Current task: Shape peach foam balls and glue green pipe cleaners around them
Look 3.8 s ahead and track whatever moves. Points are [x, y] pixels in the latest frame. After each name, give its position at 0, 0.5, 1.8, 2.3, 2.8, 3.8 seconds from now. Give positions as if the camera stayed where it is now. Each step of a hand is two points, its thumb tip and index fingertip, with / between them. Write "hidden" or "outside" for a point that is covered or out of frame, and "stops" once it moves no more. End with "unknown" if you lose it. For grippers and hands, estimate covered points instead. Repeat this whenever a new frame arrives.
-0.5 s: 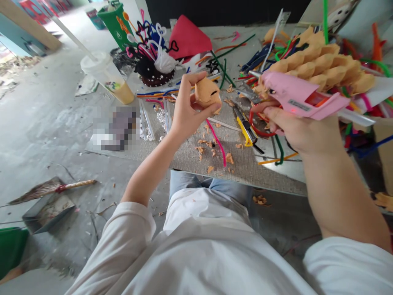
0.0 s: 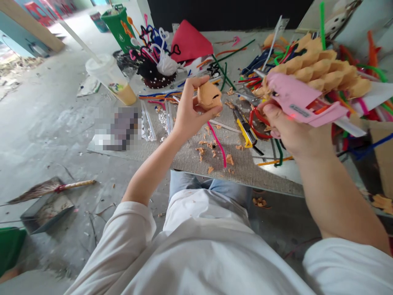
pink hot glue gun: hidden hidden [277, 117] [281, 105] [288, 102] hidden
peach foam ball: [209, 97] [211, 99] [214, 100] [220, 121] [239, 126] [248, 102]
left hand: [218, 109]/[209, 79] [219, 110]/[211, 84] [224, 117]/[215, 87] [239, 134]/[231, 114] [277, 125]/[268, 125] [233, 90]/[233, 63]

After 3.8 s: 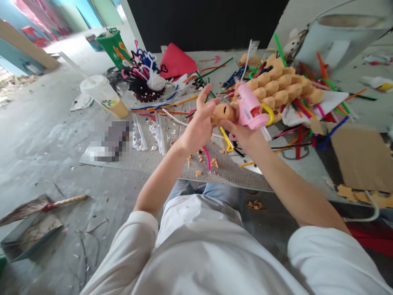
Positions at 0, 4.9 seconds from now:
peach foam ball: [223, 113] [218, 130]
left hand: [209, 104]/[208, 82] [211, 139]/[217, 136]

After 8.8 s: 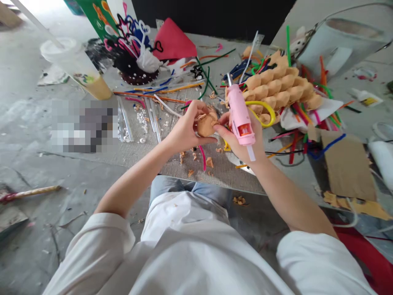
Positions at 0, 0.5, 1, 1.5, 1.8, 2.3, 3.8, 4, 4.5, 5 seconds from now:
pink hot glue gun: [239, 115] [254, 117] [247, 124] [240, 130] [239, 128] [247, 129] [243, 130] [244, 132] [243, 130] [243, 134]
peach foam ball: [208, 123] [202, 117] [199, 117] stops
left hand: [217, 143]/[208, 115] [211, 137]/[204, 103] [211, 135]/[199, 104] [210, 135]/[200, 104] [209, 132]/[197, 103] [209, 135]/[197, 102] [207, 133]/[198, 97] stops
right hand: [213, 127]/[225, 125] [234, 120]/[249, 127] unknown

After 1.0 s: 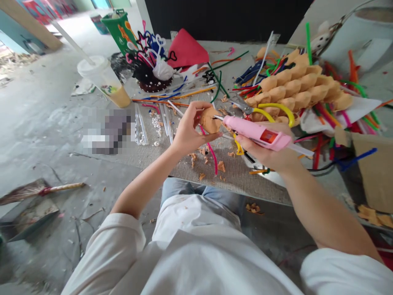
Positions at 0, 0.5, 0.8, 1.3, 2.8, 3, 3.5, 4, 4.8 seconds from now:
pink hot glue gun: [262, 127] [254, 134] [253, 131] [262, 132] [258, 133] [258, 136] [258, 133] [258, 138] [259, 137]
left hand: [222, 138]/[211, 108] [222, 139]/[212, 108] [221, 136]/[209, 107] [221, 138]/[209, 106] [219, 136]/[210, 101] [218, 137]/[210, 102] [217, 136]/[210, 102] [218, 137]/[210, 99] [218, 136]/[208, 98]

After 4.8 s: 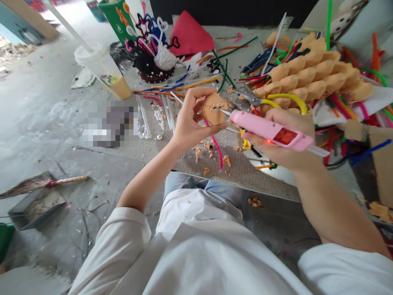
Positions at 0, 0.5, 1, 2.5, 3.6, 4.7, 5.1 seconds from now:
pink hot glue gun: [270, 129] [261, 132] [243, 138] [236, 143] [244, 148] [268, 139] [254, 141]
peach foam ball: [216, 110] [213, 110] [211, 110] [208, 112] [207, 111] [211, 112] [212, 115]
left hand: [224, 129]/[214, 86] [224, 129]/[210, 87] [223, 128]/[207, 93] [226, 136]/[204, 99] [222, 132]/[207, 93] [220, 126]/[215, 95] [225, 133]/[216, 95]
right hand: [239, 137]/[268, 134] [241, 133]/[260, 135] [245, 131]/[248, 138] [241, 133]/[243, 143] [244, 138]/[249, 147] [243, 139]/[269, 143] [251, 132]/[264, 143]

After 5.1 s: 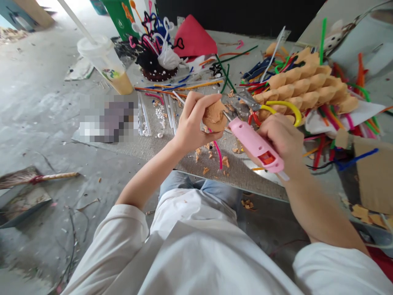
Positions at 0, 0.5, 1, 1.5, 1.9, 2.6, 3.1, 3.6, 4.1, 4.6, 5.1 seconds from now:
pink hot glue gun: [254, 143] [261, 147] [258, 146] [259, 140] [270, 138] [260, 146] [263, 140] [260, 144] [266, 138] [260, 146] [271, 139]
left hand: [227, 135]/[221, 97] [229, 138]/[224, 100] [228, 138]/[226, 95] [226, 125]/[216, 97] [225, 128]/[220, 96] [226, 126]/[218, 98] [227, 130]/[219, 90] [226, 124]/[219, 93] [226, 127]/[216, 93] [226, 128]/[221, 94] [230, 136]/[219, 96]
right hand: [252, 135]/[264, 146] [247, 139]/[268, 147] [254, 135]/[264, 145] [247, 136]/[263, 142] [243, 138]/[269, 143] [240, 143]/[264, 147] [245, 137]/[265, 145] [242, 142]/[267, 147] [250, 134]/[271, 143] [242, 143]/[266, 149] [246, 137]/[270, 144]

